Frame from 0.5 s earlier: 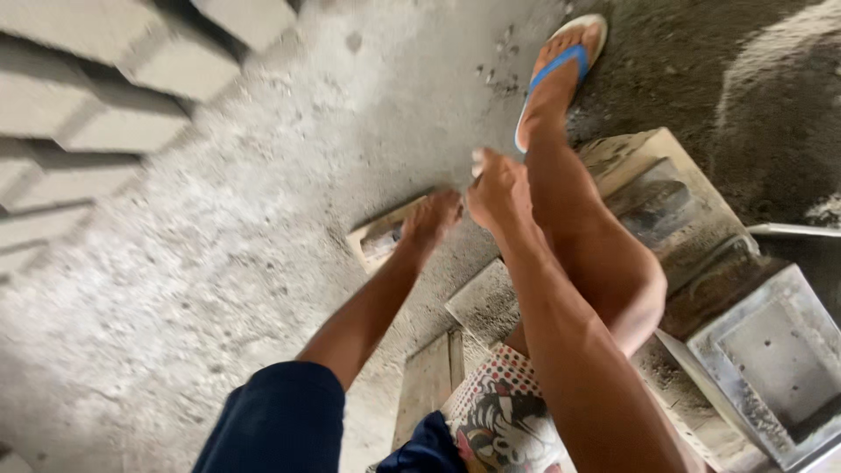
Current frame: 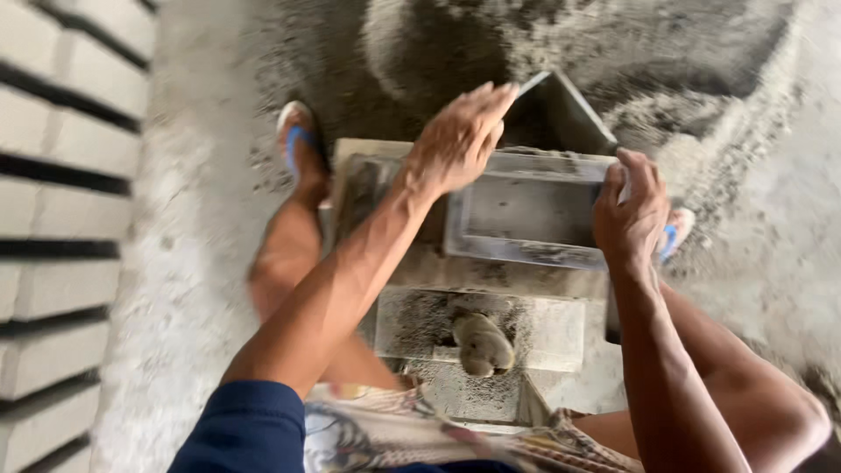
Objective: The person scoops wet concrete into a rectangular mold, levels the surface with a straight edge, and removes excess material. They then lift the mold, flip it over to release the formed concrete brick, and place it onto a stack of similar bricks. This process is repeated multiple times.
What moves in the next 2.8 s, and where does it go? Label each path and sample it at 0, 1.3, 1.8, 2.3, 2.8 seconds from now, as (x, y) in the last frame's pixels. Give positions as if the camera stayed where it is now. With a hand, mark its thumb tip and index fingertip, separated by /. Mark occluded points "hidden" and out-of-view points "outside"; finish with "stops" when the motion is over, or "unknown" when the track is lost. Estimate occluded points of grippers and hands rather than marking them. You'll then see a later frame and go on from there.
rectangular metal brick mold: (532, 213) (497, 194) stops
flat metal scooping plate: hidden outside (636, 420) (676, 438) outside
left hand: (487, 136)/(508, 96) (795, 452)/(780, 441) (785, 434)/(762, 420) (840, 449)/(814, 429) outside
right hand: (608, 175)/(602, 158) (720, 452)/(721, 462) (635, 425)/(619, 433) (669, 436)/(656, 442) outside

